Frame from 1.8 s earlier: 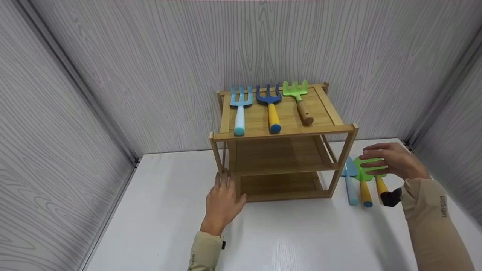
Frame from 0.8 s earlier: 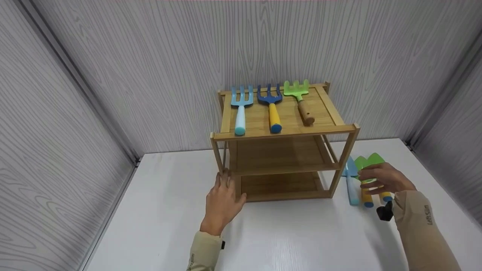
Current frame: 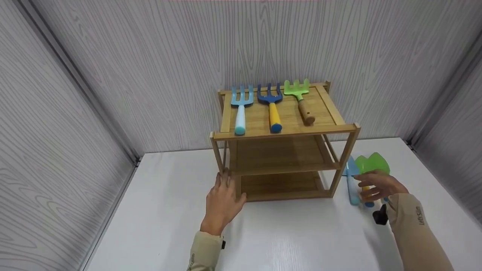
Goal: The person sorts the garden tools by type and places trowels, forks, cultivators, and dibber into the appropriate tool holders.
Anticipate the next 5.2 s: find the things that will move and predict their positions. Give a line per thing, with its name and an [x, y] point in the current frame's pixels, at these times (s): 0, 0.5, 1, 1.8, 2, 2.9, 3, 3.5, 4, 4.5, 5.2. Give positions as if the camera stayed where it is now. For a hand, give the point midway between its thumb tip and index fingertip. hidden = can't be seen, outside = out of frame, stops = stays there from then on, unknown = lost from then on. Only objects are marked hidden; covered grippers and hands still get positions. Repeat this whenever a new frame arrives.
light blue trowel: [349, 179] [349, 179] [349, 179] [346, 179] [345, 180] [351, 179] [351, 179] [351, 179] [353, 181] [356, 182] [360, 186]
right hand: [355, 173] [350, 176] [346, 178] [344, 181] [344, 183] [351, 184] [351, 183] [350, 184] [353, 187] [356, 189] [360, 195]

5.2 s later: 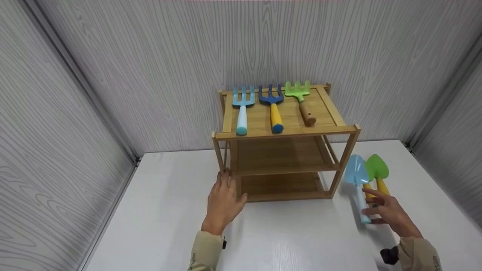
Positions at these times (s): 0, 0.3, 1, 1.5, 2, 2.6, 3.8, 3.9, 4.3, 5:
light blue trowel: [359, 187] [360, 190] [360, 191] [359, 188] [356, 188] [342, 187] [316, 184] [313, 184] [307, 182] [288, 177]
right hand: [360, 196] [361, 199] [360, 202] [357, 198] [354, 197] [343, 195] [319, 193] [317, 193] [311, 192] [292, 186]

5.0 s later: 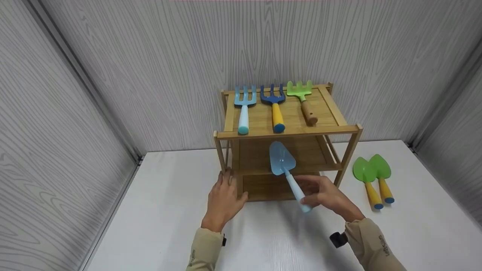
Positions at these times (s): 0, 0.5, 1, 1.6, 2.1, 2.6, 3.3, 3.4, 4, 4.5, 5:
light blue trowel: [289, 176] [279, 169] [269, 163] [263, 156] [257, 153] [253, 150] stops
right hand: [293, 186] [282, 177] [270, 169] [262, 159] [255, 155] [251, 153] [250, 149] [252, 148] [276, 145] [288, 152] [300, 158]

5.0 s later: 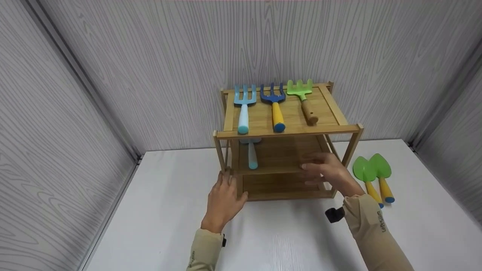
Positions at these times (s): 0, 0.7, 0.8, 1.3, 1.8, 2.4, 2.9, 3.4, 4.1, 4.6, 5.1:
right hand: [300, 157] [320, 163] [322, 165] [334, 172] [346, 171] [358, 171] [365, 175] [372, 176] [375, 181] [372, 185] unknown

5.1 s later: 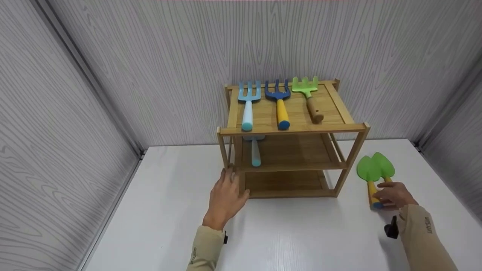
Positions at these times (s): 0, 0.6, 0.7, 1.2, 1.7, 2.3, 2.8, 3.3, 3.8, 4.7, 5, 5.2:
green trowel with yellow handle: [370, 183] [366, 185] [367, 185] [369, 182] [369, 184] [368, 187] [365, 189] [365, 191] [364, 192] [359, 193] [353, 190] [348, 186]

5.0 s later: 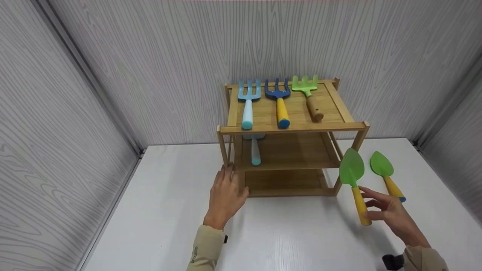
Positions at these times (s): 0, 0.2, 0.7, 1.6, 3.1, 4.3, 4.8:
green trowel with yellow handle: [355, 187] [349, 183] [341, 181] [328, 175] [308, 160] [290, 148] [284, 147]
right hand: [356, 195] [351, 193] [344, 191] [333, 185] [311, 170] [292, 150] [288, 144]

